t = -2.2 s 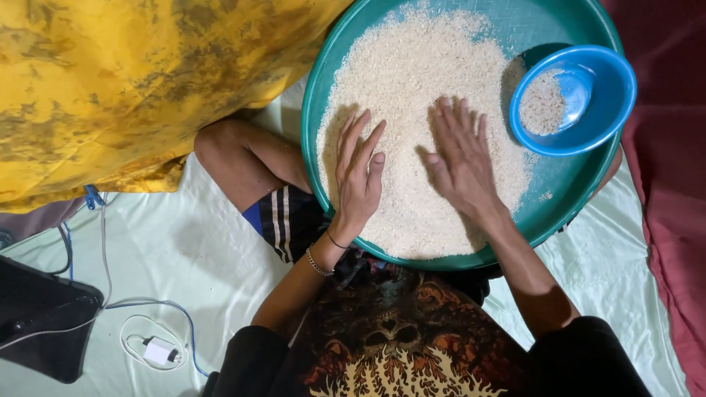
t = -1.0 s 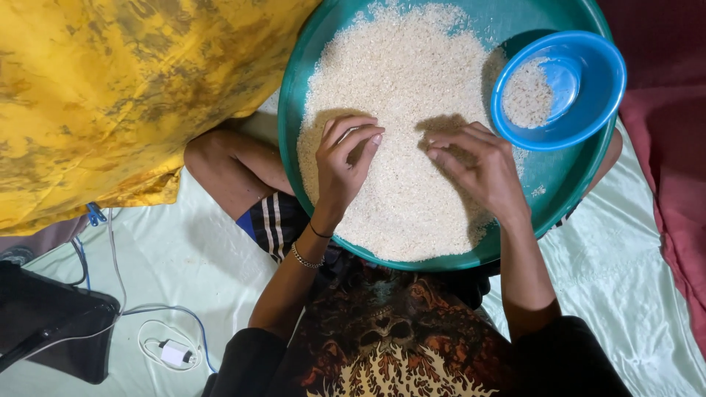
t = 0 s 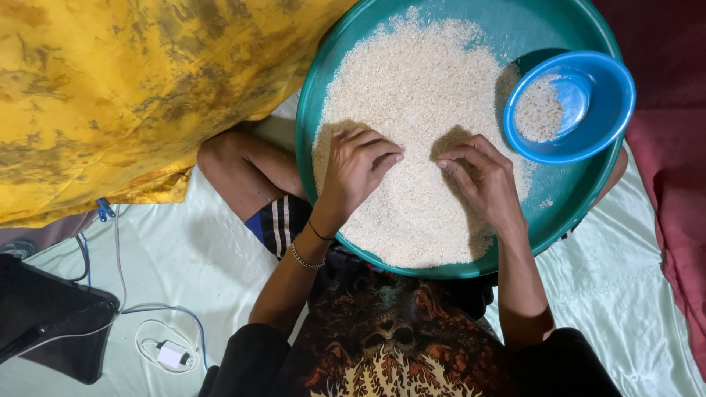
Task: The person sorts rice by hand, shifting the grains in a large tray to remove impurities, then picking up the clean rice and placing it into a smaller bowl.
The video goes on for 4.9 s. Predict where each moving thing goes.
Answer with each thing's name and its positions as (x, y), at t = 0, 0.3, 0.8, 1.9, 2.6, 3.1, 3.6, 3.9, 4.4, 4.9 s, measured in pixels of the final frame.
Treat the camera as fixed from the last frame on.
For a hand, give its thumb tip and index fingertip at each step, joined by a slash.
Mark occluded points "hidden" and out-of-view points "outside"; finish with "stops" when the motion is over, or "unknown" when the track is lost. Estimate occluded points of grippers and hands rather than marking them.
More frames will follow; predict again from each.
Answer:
left hand: (400, 158)/(401, 152) (398, 133)/(400, 132) (577, 112)/(570, 111) (433, 129)/(432, 107) (368, 177)/(374, 173) (330, 150)/(333, 144) (322, 148)/(324, 142) (326, 126)/(321, 120) (327, 128)/(325, 129) (313, 142)/(313, 142)
right hand: (441, 163)/(441, 160) (452, 158)/(455, 153) (568, 114)/(571, 110) (457, 132)/(447, 108) (408, 178)/(406, 168) (371, 145)/(370, 143) (358, 134)/(360, 132) (379, 137)/(381, 139) (392, 136)/(391, 134) (367, 134)/(365, 132)

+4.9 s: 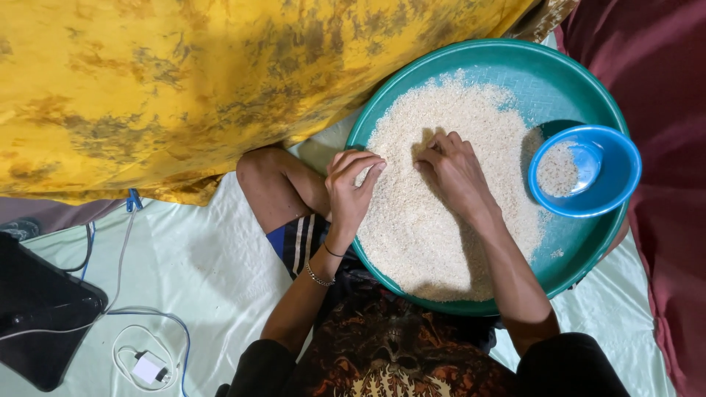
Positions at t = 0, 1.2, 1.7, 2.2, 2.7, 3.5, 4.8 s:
left hand: (384, 163)/(384, 163) (606, 177)/(610, 179) (521, 165)/(524, 161) (482, 156)/(484, 154) (503, 120)/(505, 116) (525, 131)/(527, 130) (491, 174)/(489, 171)
right hand: (421, 167)/(418, 165) (639, 190)/(634, 191) (556, 212)/(554, 207) (512, 201)/(510, 200) (533, 179)/(535, 177) (591, 178)/(593, 178) (528, 191)/(532, 184)

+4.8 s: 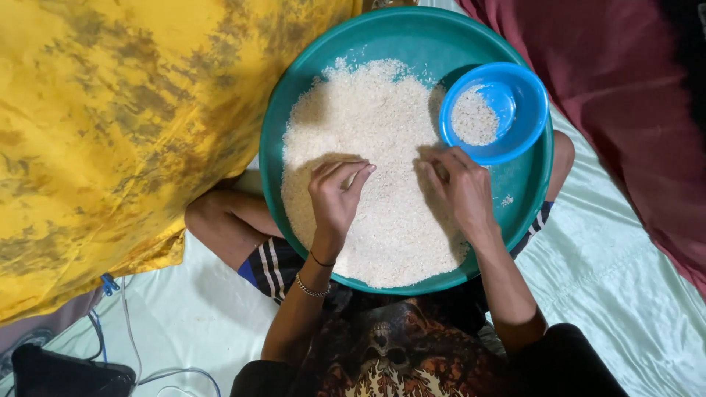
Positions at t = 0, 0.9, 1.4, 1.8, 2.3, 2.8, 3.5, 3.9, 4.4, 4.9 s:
pile of white rice: (373, 173) (366, 182) (357, 186) (355, 188) (367, 182) (366, 186) (363, 188) (369, 181) (369, 174) (363, 179)
left hand: (374, 166)/(370, 165) (309, 203)/(307, 196) (305, 205)/(305, 199) (295, 177)/(282, 151) (313, 178)/(338, 168) (350, 193)/(374, 169) (322, 220)/(323, 191) (357, 198)/(337, 165) (346, 199)/(342, 168) (333, 206)/(318, 181)
right hand: (421, 166)/(425, 158) (360, 212)/(340, 196) (372, 189)/(357, 182) (328, 155)/(311, 148) (394, 170)/(378, 162) (418, 190)/(396, 179) (346, 257)/(343, 199) (378, 204)/(354, 164) (382, 199)/(370, 163) (392, 210)/(387, 187)

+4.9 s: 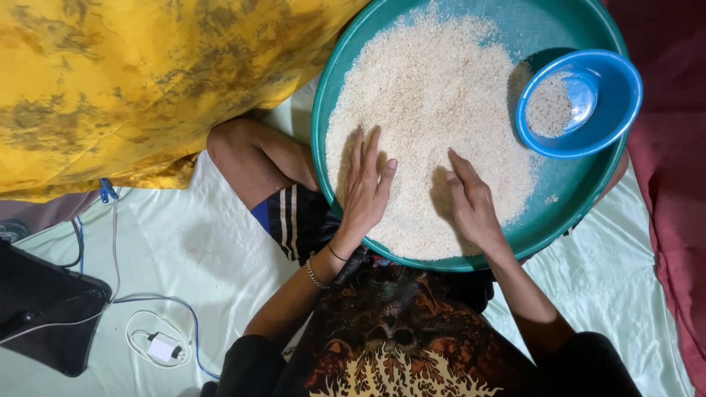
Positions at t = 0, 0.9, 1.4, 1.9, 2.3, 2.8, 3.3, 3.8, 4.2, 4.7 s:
left hand: (393, 157)/(379, 127) (406, 157)/(411, 133) (388, 162)/(395, 159) (376, 178)/(377, 163) (378, 187)/(377, 169) (384, 180)/(394, 124) (386, 161)/(389, 128) (391, 158)/(380, 125) (384, 148)/(385, 141) (400, 144)/(407, 130)
right hand: (452, 176)/(449, 152) (472, 163)/(468, 144) (457, 160)/(457, 154) (401, 216)/(401, 193) (442, 174)/(428, 163) (439, 172)/(428, 145) (469, 144)/(453, 134) (436, 174)/(423, 152) (444, 177)/(425, 151) (471, 172)/(456, 127)

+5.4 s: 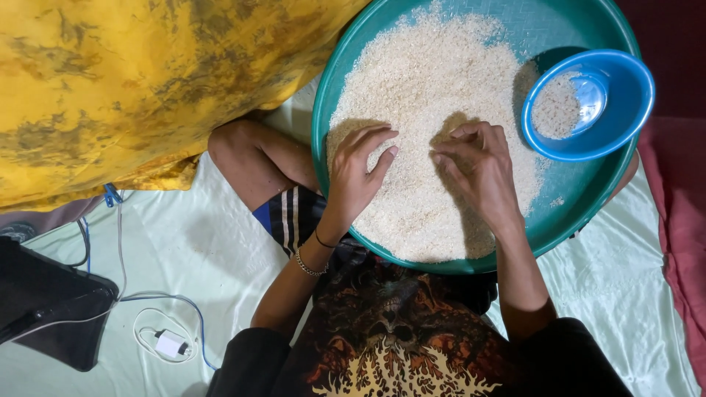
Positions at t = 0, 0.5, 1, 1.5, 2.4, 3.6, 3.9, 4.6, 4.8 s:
left hand: (394, 146)/(398, 132) (382, 139)/(382, 127) (405, 98)/(395, 68) (433, 159)/(442, 142) (417, 165)/(416, 143) (446, 162)/(445, 160) (570, 126)/(571, 123) (473, 120)/(490, 131) (401, 126)/(406, 123)
right hand: (436, 157)/(436, 152) (445, 138)/(449, 142) (446, 106)/(450, 107) (450, 144)/(452, 146) (468, 164)/(467, 165) (496, 148)/(499, 150) (610, 131)/(608, 136) (554, 127)/(555, 122) (485, 128)/(485, 124)

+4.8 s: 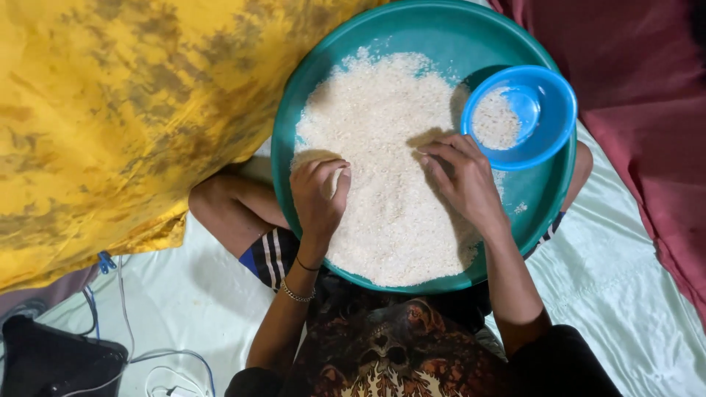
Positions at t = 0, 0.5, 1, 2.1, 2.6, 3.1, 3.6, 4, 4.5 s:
left hand: (346, 169)/(349, 165) (360, 156)/(360, 153) (350, 153)/(351, 151) (338, 167)/(345, 166) (490, 136)/(490, 138) (503, 132)/(519, 116) (436, 162)/(436, 159) (413, 181)/(414, 178) (437, 199)/(433, 182)
right hand: (424, 159)/(423, 155) (400, 149)/(405, 148) (410, 147)/(412, 147) (405, 163)/(406, 163) (527, 134)/(532, 136) (547, 139)/(545, 138) (472, 182)/(467, 177) (459, 174)/(456, 172) (468, 177)/(469, 178)

